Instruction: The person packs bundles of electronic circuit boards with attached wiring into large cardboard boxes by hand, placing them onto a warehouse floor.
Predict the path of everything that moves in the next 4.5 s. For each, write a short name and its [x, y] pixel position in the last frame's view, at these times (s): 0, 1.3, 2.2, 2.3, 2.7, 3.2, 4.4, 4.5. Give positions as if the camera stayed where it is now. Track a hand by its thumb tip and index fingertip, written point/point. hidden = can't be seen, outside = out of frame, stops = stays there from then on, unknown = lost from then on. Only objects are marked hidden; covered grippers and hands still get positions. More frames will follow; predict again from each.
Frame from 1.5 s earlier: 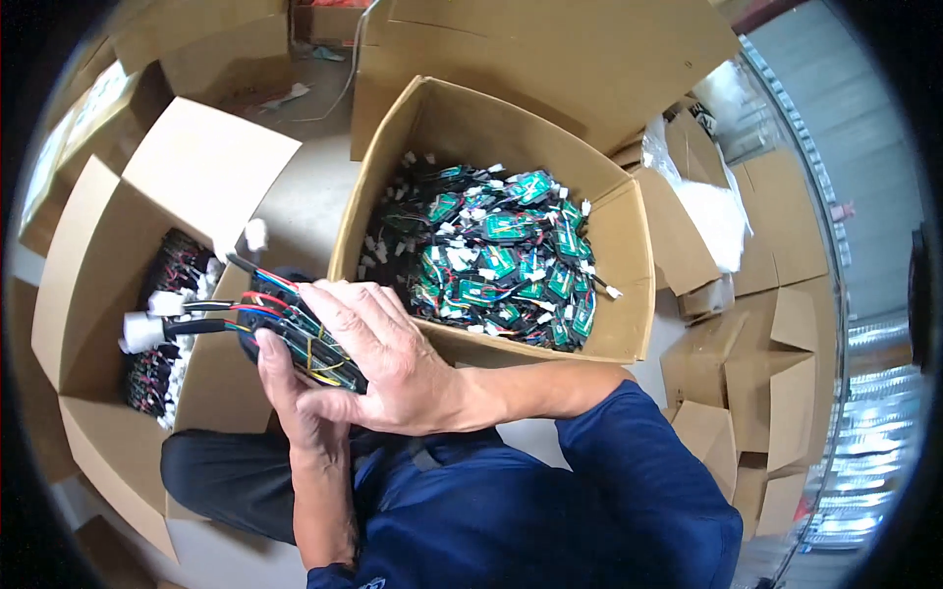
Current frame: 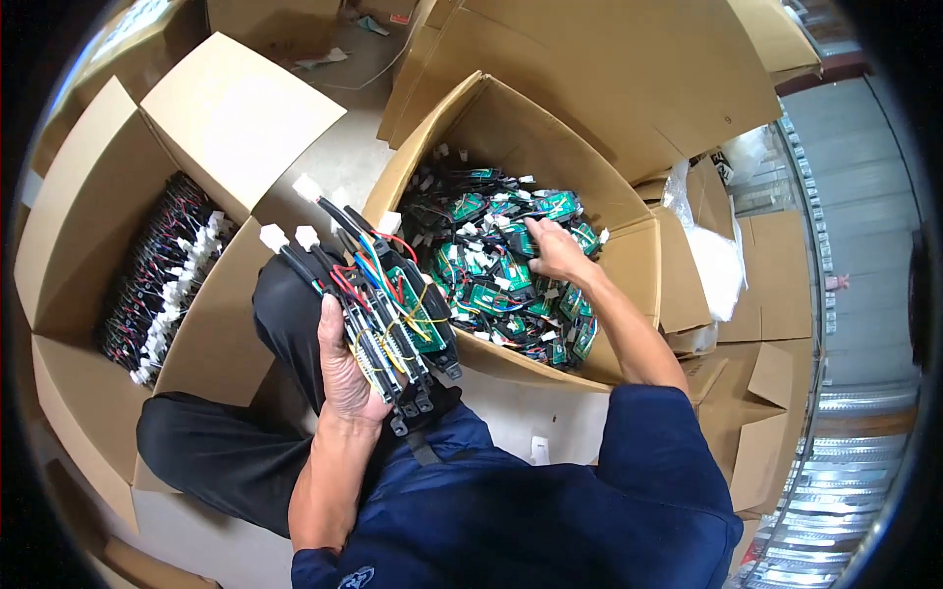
bundle of wired green circuit boards: [383, 317] [302, 365] [304, 429] [295, 433] [261, 465] [56, 393] [179, 394] [179, 396]
left hand: [309, 290]/[393, 264] [211, 371]/[307, 269] [227, 462]/[235, 372] [232, 471]/[219, 387] [238, 489]/[218, 477] [63, 436]/[64, 427] [173, 412]/[169, 420] [172, 412]/[168, 420]
right hand: [532, 263]/[530, 226] [559, 222]/[557, 196] [335, 403]/[321, 363] [328, 406]/[312, 368] [282, 459]/[271, 433] [68, 389]/[64, 338] [180, 394]/[191, 376] [180, 394]/[191, 376]

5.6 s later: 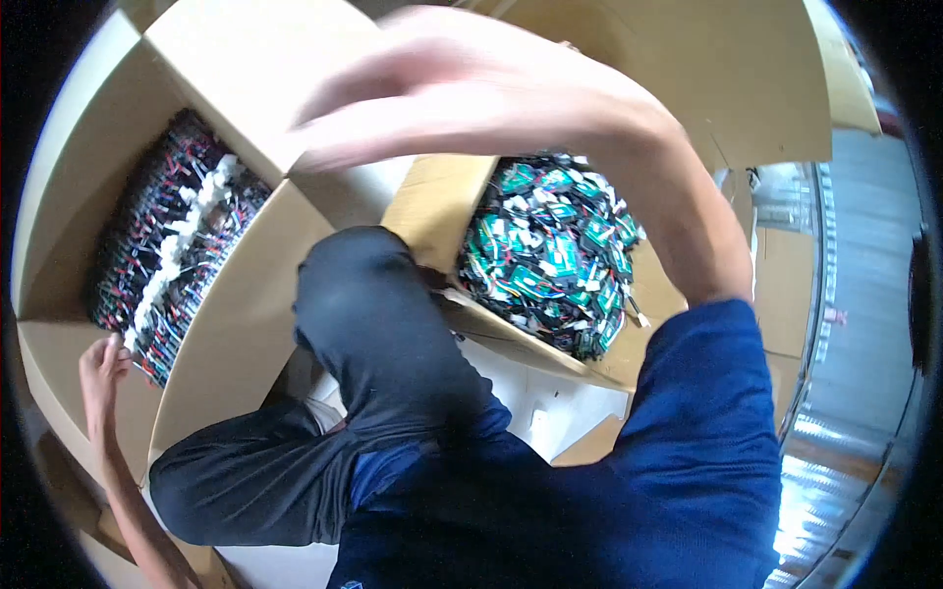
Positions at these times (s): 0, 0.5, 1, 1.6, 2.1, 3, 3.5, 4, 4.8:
bundle of wired green circuit boards: hidden hidden [574, 258] [547, 223] [543, 229] [388, 378] [427, 358] [360, 386] [427, 384]
left hand: [112, 336]/[120, 348] [213, 366]/[205, 357] [222, 382]/[221, 370] [503, 372]/[501, 354] [477, 394]/[477, 377] [303, 342]/[392, 275] [367, 318]/[437, 282] [299, 363]/[369, 314] [307, 383]/[365, 285]
right hand: [312, 169]/[308, 143] [530, 297]/[542, 265] [589, 265]/[576, 232] [556, 225]/[561, 231] [547, 234]/[558, 224] [551, 263]/[572, 244] [600, 218]/[609, 220] [634, 204]/[651, 189] [471, 411]/[524, 356]

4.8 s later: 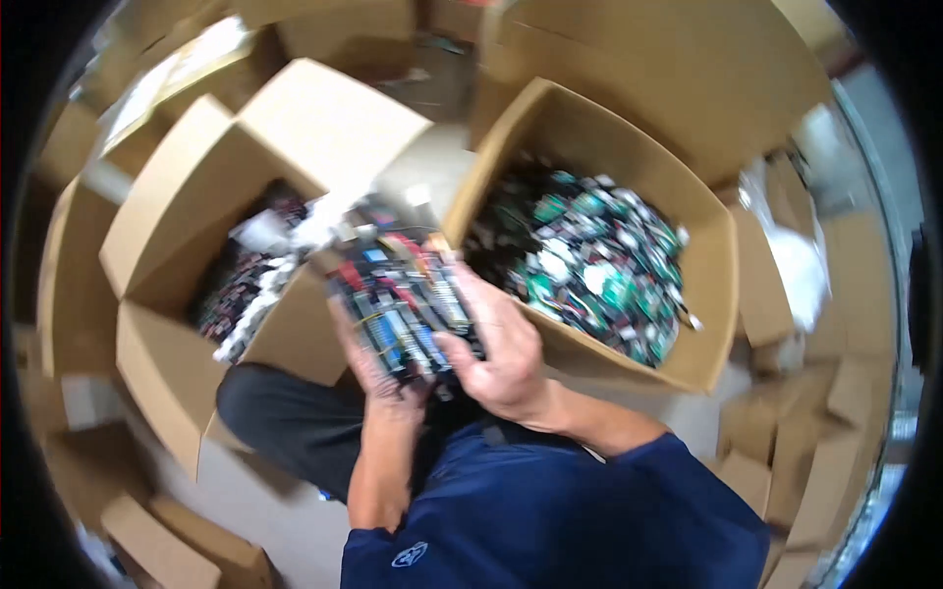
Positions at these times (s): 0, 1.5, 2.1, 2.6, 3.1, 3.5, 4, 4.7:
bundle of wired green circuit boards: [405, 309] [340, 357] [344, 354] [304, 409] [286, 411] [284, 419] [295, 421] [228, 299]
left hand: [327, 299]/[376, 254] [274, 366]/[310, 310] [281, 356]/[314, 308] [227, 428]/[253, 385] [321, 458]/[255, 427] [331, 455]/[264, 445] [314, 468]/[283, 461] [228, 320]/[225, 322]
right hand: [442, 337]/[460, 274] [396, 370]/[380, 289] [384, 363]/[377, 297] [341, 425]/[339, 346] [312, 423]/[310, 362] [317, 434]/[304, 374] [316, 444]/[311, 381] [240, 294]/[245, 270]

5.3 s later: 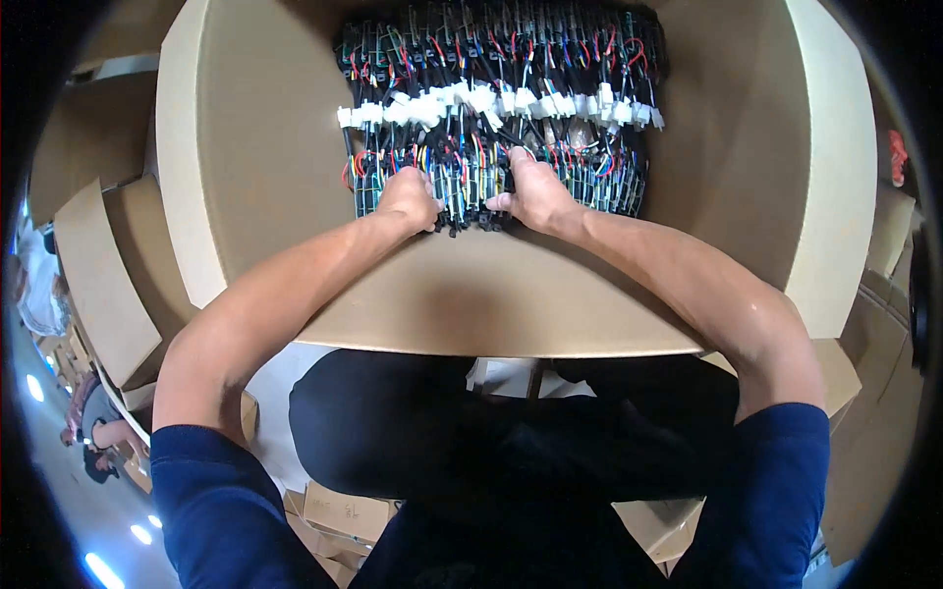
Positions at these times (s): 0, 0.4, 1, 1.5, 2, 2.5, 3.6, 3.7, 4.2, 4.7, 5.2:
bundle of wired green circuit boards: [464, 184] [504, 202] hidden hidden hidden hidden hidden hidden hidden hidden hidden
bundle of wired green circuit boards: hidden hidden hidden [731, 468] [721, 458] [729, 529] [745, 521] [734, 531] [725, 538] [708, 552] [726, 565]
left hand: [434, 201]/[421, 203] [487, 169]/[493, 140] [458, 148]/[479, 107] [608, 341]/[658, 290] [596, 361]/[647, 320] [672, 453]/[709, 428] [790, 511]/[790, 503] [766, 533]/[774, 511] [751, 544]/[785, 508] [725, 566]/[768, 518] [742, 582]/[756, 534]
right hand: [490, 200]/[511, 166] [469, 207]/[492, 165] [808, 489]/[817, 463] [725, 464]/[731, 461] [722, 446]/[720, 444] [732, 545]/[745, 517] [765, 569]/[779, 535] [755, 562]/[777, 518] [684, 506]/[766, 477] [764, 576]/[776, 548] outside/[765, 531]

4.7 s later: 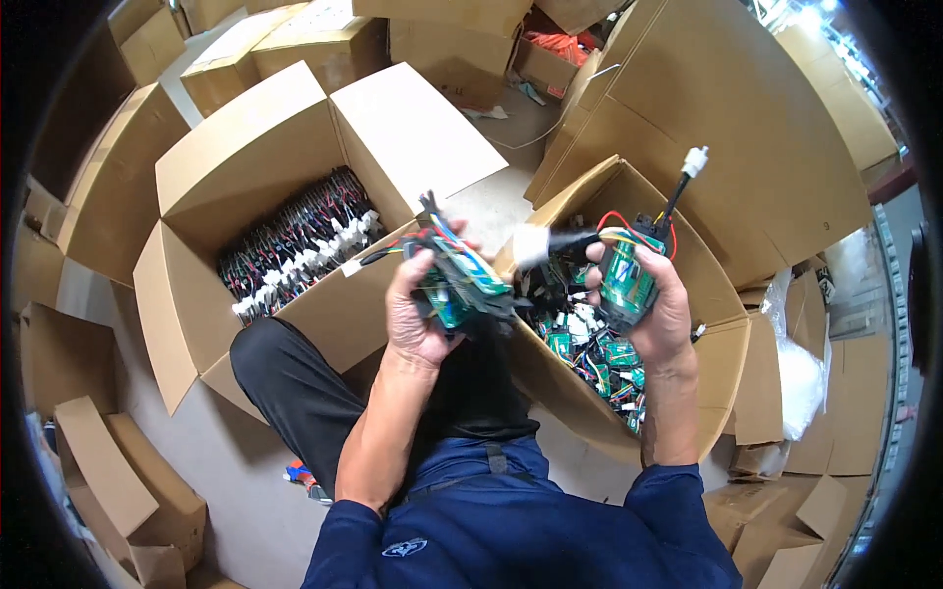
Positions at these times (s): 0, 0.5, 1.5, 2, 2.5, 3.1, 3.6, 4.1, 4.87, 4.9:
bundle of wired green circuit boards: [460, 283] [511, 278] [485, 317] [493, 328] [498, 338] [379, 314] [367, 321] [372, 315] [222, 233] [214, 227]
left hand: [424, 250]/[461, 224] [478, 241]/[510, 246] [447, 277]/[506, 287] [441, 280]/[523, 297] [460, 291]/[540, 299] [349, 286]/[377, 256] [313, 309]/[351, 273] [296, 304]/[347, 270] [184, 278]/[175, 276] [179, 268]/[171, 260]
right hand: [639, 255]/[606, 239] [483, 300]/[507, 236] [629, 398]/[650, 406] [734, 350]/[734, 352] [690, 332]/[704, 316] [552, 203]/[548, 196] [402, 222]/[395, 224] [405, 340]/[417, 272] [262, 269]/[271, 187] [254, 253]/[263, 171]

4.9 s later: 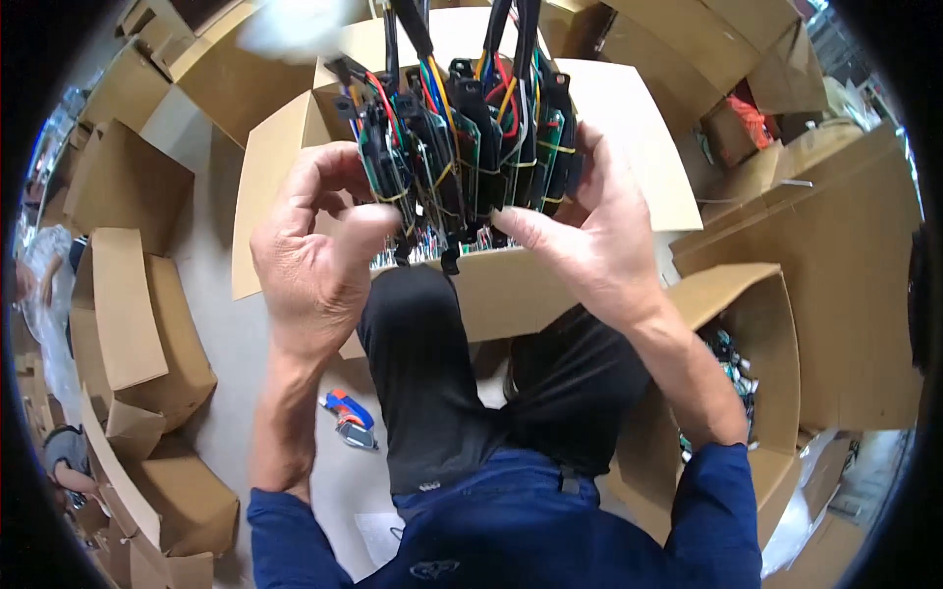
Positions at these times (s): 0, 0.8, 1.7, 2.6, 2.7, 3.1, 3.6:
bundle of wired green circuit boards: [464, 155] [509, 248] [491, 255] hidden hidden hidden hidden
bundle of wired green circuit boards: hidden hidden hidden hidden hidden [698, 441] [698, 421]
left hand: [394, 184]/[372, 162] [501, 250]/[493, 261] [483, 239]/[477, 239] [476, 229]/[495, 207] [482, 220]/[493, 204] [534, 231]/[549, 221] [561, 274]/[574, 262]
right hand: [502, 214]/[543, 123] [526, 253]/[546, 233] [497, 274]/[508, 261] [763, 306]/[759, 302] [741, 404]/[749, 412] [702, 457]/[711, 454] [692, 421]/[690, 413]

